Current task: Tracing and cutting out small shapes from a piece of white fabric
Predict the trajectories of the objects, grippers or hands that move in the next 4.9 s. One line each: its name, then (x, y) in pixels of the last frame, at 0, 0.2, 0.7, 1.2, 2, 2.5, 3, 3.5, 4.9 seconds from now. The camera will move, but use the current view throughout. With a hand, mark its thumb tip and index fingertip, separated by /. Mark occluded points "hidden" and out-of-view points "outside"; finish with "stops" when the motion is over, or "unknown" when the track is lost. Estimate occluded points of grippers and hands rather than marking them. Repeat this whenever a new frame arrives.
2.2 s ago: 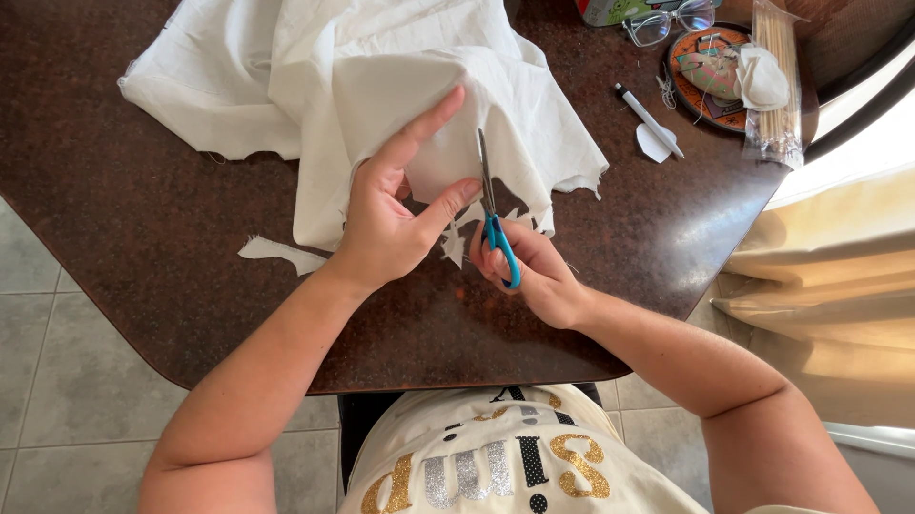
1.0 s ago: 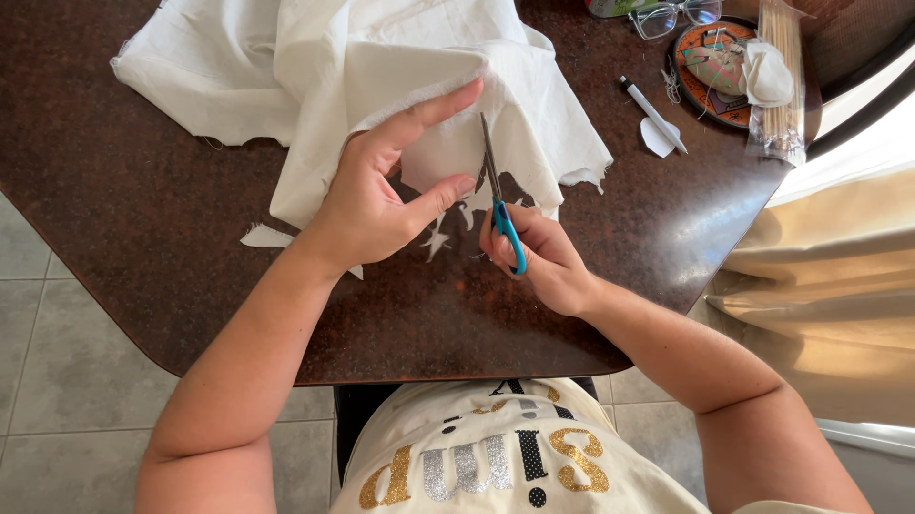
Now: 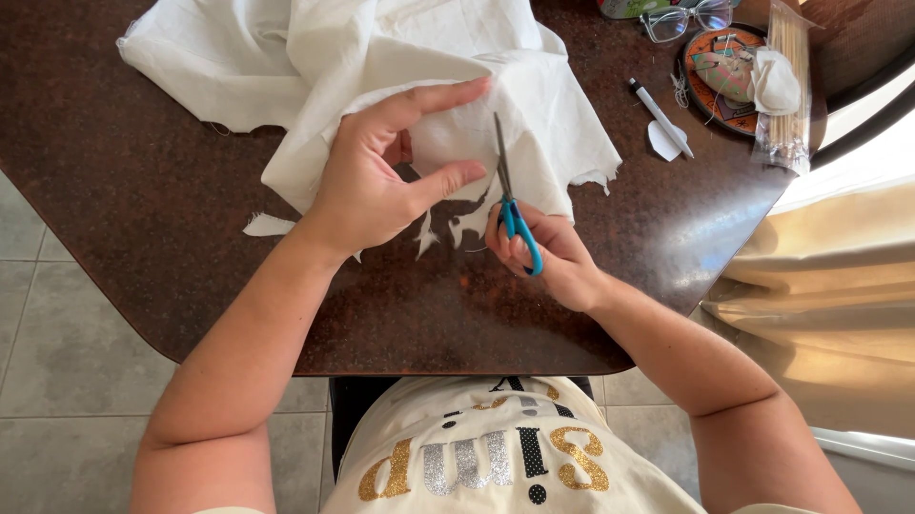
blue-handled scissors: (509, 201) (512, 200) (509, 201) (507, 203) (510, 218) (509, 230) (509, 232) (512, 226) (495, 238)
large white fabric: (400, 80) (401, 82) (398, 81) (398, 87) (392, 91) (392, 105) (395, 111) (400, 101) (390, 105)
left hand: (487, 171)/(485, 88) (489, 176)/(486, 89) (471, 179)/(478, 87) (476, 189)/(488, 101) (457, 210)/(490, 128) (452, 233)/(498, 163) (455, 243)/(506, 172) (457, 234)/(493, 166) (461, 245)/(484, 198)
right hand: (513, 244)/(507, 256) (517, 239)/(510, 256) (517, 242)/(494, 244) (515, 242)/(511, 257) (525, 255)/(534, 263) (524, 261)/(547, 267) (525, 266)/(544, 268) (528, 263)/(546, 266) (516, 274)/(528, 272)

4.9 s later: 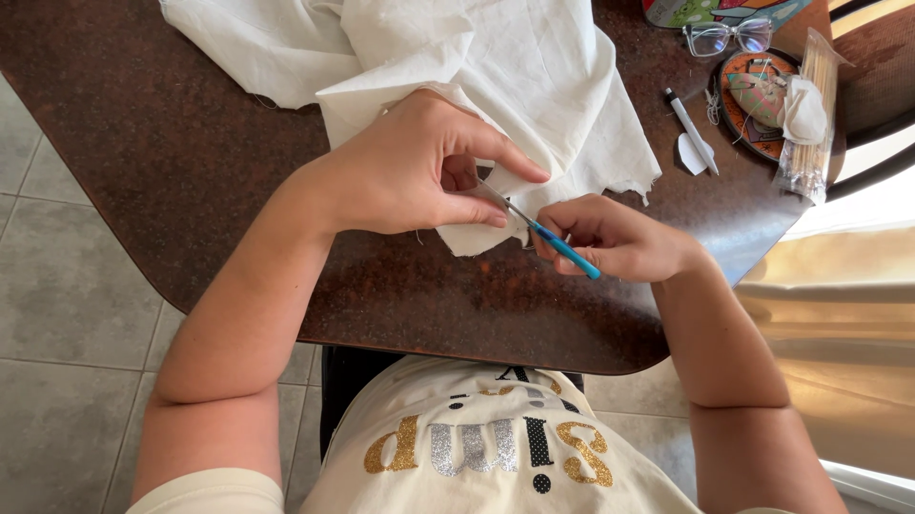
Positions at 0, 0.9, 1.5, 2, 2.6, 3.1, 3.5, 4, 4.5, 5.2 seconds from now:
blue-handled scissors: (536, 227) (541, 204) (540, 212) (543, 218) (556, 209) (603, 123) (586, 124) (560, 167) (571, 195) (577, 209)
large white fabric: (446, 79) (428, 36) (406, 53) (397, 65) (400, 70) outside stops
small white fabric petal: hidden hidden hidden hidden hidden (552, 129) (521, 95) (515, 83) (525, 129) (518, 171)
left hand: (510, 230)/(541, 184) (496, 204)/(528, 159) (485, 228)/(521, 175) (478, 243)/(525, 193) (483, 249)/(533, 189) (530, 111)/(457, 119) (510, 94)/outside (546, 110)/(539, 28) (552, 171)/(543, 80) (558, 194)/(565, 101)
right hand: (557, 266)/(562, 265) (565, 241)/(567, 244) (565, 247)/(571, 246) (571, 250)/(581, 250) (587, 237)/(603, 237) (656, 155)/(630, 191) (616, 165)/(592, 195) (560, 207)/(554, 221) (595, 243)/(572, 243) (599, 256)/(598, 249)

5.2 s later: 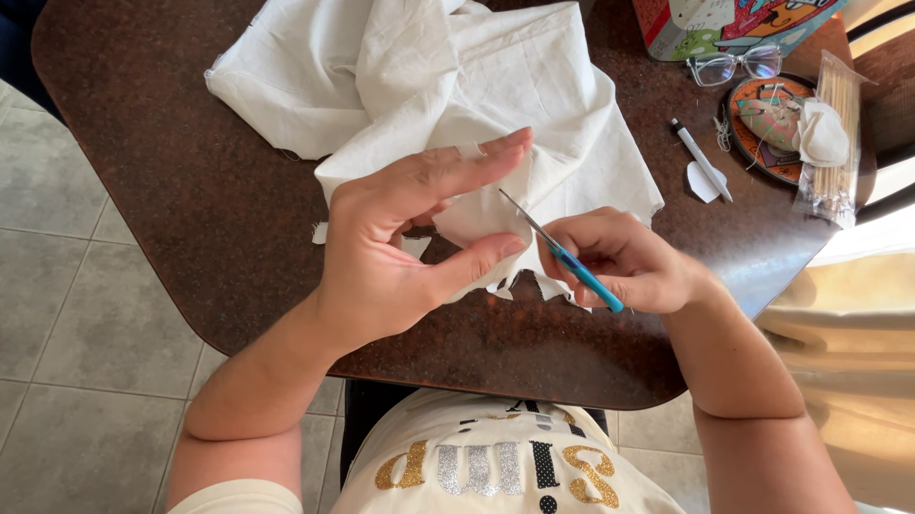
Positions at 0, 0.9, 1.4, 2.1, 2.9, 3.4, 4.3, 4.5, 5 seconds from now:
blue-handled scissors: (558, 250) (554, 256) (557, 265) (551, 264) (543, 269) (544, 270) (904, 148) (900, 141) (622, 273)
small white fabric petal: (483, 221) (482, 241) (475, 246) (478, 250) (489, 256) (494, 254) (850, 130) hidden hidden
left hand: (526, 240)/(517, 160) (524, 263)/(530, 182) (512, 258)/(518, 220) (508, 266)/(515, 220) (520, 283)/(529, 223) (523, 283)/(529, 209) (422, 97)/(409, 52) (409, 86)/(400, 49) (462, 277)/(472, 217)
right hand: (575, 295)/(583, 287) (572, 299)/(590, 288) (578, 302)/(603, 289) (580, 295)/(599, 283) (567, 304)/(591, 286) (560, 302)/(590, 282) (904, 133)/(889, 140) (877, 148)/(877, 137) (634, 289)/(588, 261)

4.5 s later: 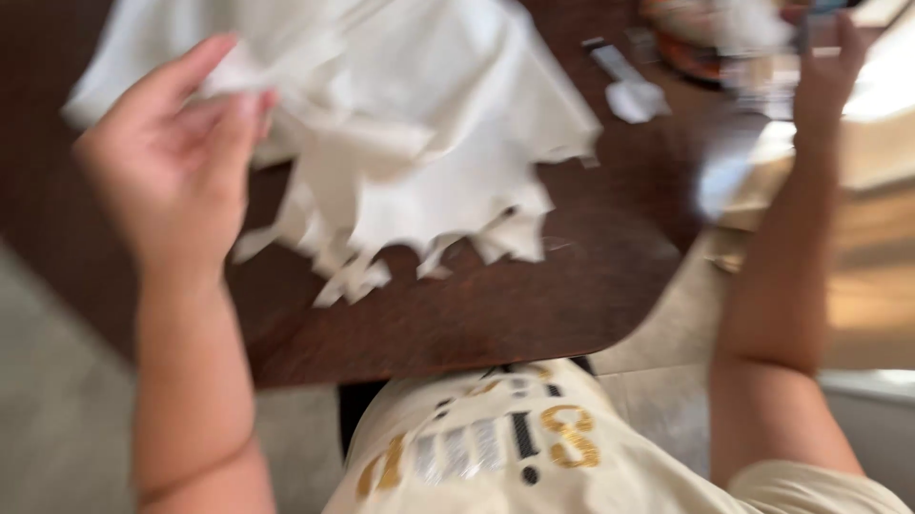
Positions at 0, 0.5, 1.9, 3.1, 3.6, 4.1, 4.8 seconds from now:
blue-handled scissors: (822, 11) (539, 232) (527, 291) (526, 292) (526, 289) (529, 286) (535, 283)
large white fabric: (372, 103) (372, 103) (387, 139) (391, 141) stops
left hand: (249, 90)/(229, 49) (379, 276)/(378, 210) (511, 247)/(481, 178) (508, 250)/(480, 178) (510, 253)/(483, 179) (514, 257)/(489, 183) (517, 270)/(499, 195)
right hand: (800, 24)/(799, 13) (550, 248)/(508, 226) (525, 318)/(515, 335) (523, 318)/(525, 344) (527, 318)/(526, 344) (532, 317)/(529, 344) (537, 311)/(530, 337)

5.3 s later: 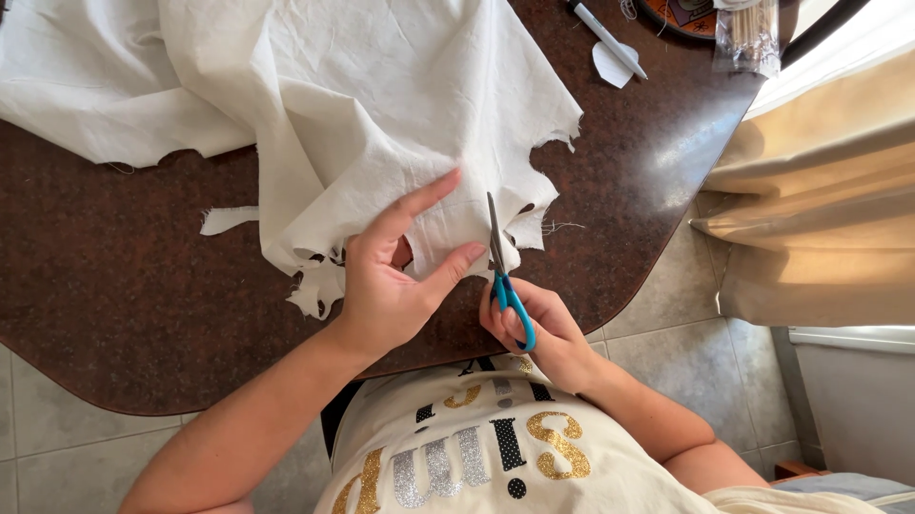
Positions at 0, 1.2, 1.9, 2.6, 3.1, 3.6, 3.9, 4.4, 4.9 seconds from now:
blue-handled scissors: (502, 277) (499, 274) (498, 266) (515, 266) (525, 258) (517, 252) (504, 251) (501, 257) (435, 290)
large white fabric: (347, 120) (339, 119) (330, 125) (331, 137) (325, 142) (322, 144) (324, 146) (313, 142) (300, 158)
left hand: (477, 247)/(454, 178) (472, 263)/(450, 178) (468, 270)/(441, 161) (453, 287)/(448, 170) (448, 290)/(448, 174) (442, 299)/(448, 184) (447, 302)/(456, 187) (406, 292)/(401, 239) (383, 297)/(360, 242)
right hand: (505, 312)/(499, 333) (506, 313)/(503, 325) (511, 309)/(517, 313) (536, 303)/(548, 308) (559, 287)/(571, 292) (549, 282)/(571, 283) (526, 287)/(555, 276) (524, 288)/(550, 282) (451, 322)/(472, 316)

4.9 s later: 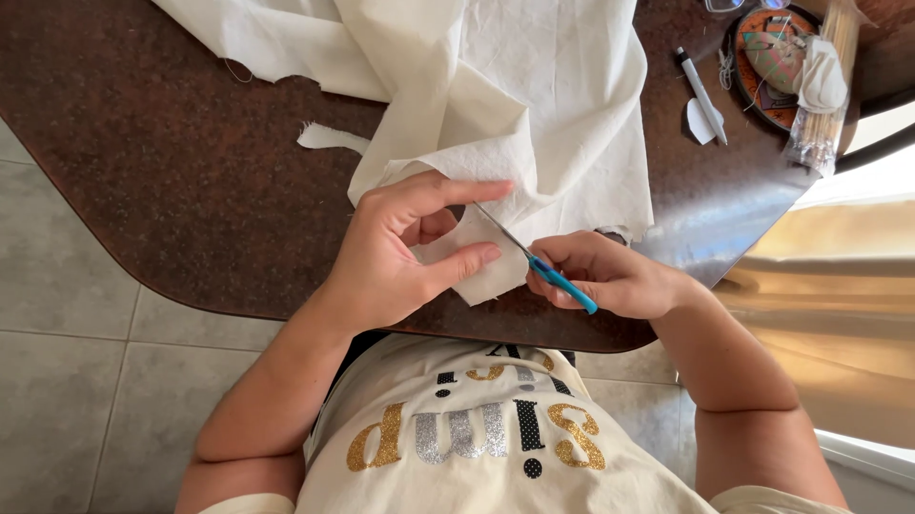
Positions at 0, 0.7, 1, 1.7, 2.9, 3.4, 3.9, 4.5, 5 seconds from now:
blue-handled scissors: (535, 261) (540, 263) (531, 258) (540, 260) (530, 255) (542, 259) (527, 238) (498, 268) (472, 265)
large white fabric: (472, 97) (474, 105) (473, 104) (466, 101) (469, 107) (468, 108) (456, 99) (456, 114) (444, 121)
left hand: (500, 251)/(507, 191) (495, 261)/(506, 191) (496, 266)/(511, 197) (482, 286)/(519, 218) (490, 288)/(527, 216) (470, 299)/(536, 237) (378, 225)/(368, 228) (425, 255)/(385, 198) (419, 265)/(352, 194)
right hand: (550, 294)/(558, 296) (560, 298)/(574, 300) (552, 295)/(564, 295) (568, 294)/(598, 283) (557, 285)/(567, 284) (579, 281)/(599, 281) (563, 263)/(571, 269) (524, 304)/(536, 301) (489, 302)/(510, 299)

